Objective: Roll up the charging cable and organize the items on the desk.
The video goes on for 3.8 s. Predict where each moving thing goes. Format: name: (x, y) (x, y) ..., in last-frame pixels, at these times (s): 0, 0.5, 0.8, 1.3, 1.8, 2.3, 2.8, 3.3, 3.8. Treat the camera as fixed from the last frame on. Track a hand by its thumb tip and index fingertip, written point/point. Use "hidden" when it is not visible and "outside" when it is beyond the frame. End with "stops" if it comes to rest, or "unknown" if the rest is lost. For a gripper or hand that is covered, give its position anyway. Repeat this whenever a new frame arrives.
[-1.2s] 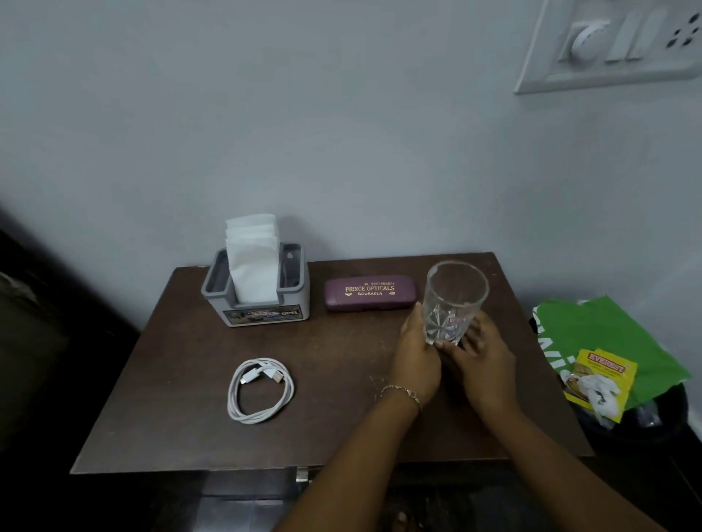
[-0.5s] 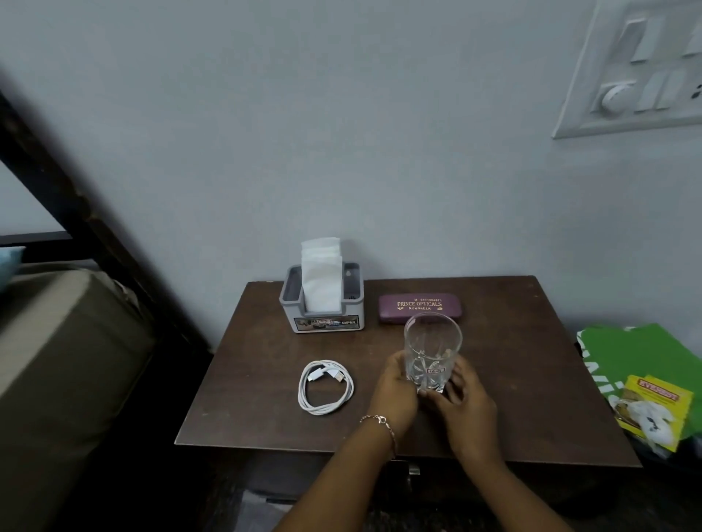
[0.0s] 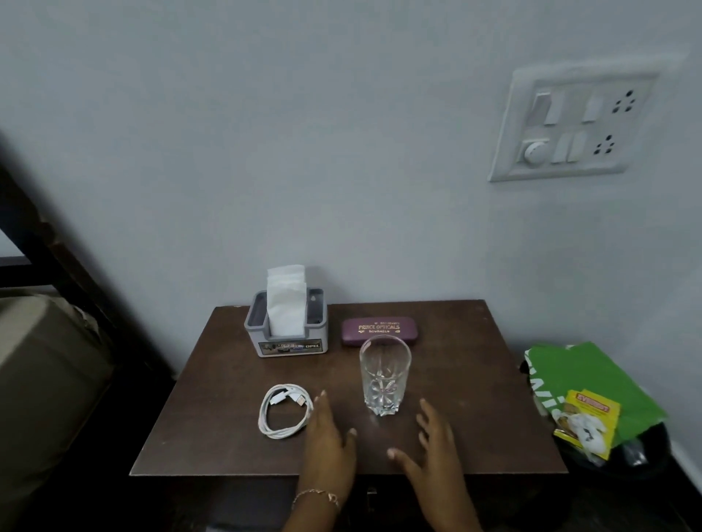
clear drinking glass: (385, 375) (385, 375) (385, 375) (385, 375) (385, 375) (385, 375) (330, 379) (283, 375) (282, 375)
coiled white charging cable: (285, 410) (285, 410) (285, 410) (324, 444) (458, 415) (460, 407) stops
left hand: (349, 427)/(321, 384) (336, 427)/(306, 370) (256, 408)/(236, 405) (303, 471)/(305, 462) (449, 450)/(463, 422) (410, 412)/(351, 376) (336, 419)/(328, 388) (290, 419)/(275, 380) (421, 404)/(412, 389)
right hand: (384, 456)/(415, 395) (398, 444)/(398, 392) (315, 424)/(336, 394) (342, 435)/(339, 418) (476, 409)/(475, 394) (399, 414)/(415, 361) (335, 425)/(342, 374) (289, 417)/(308, 359) (489, 407)/(498, 390)

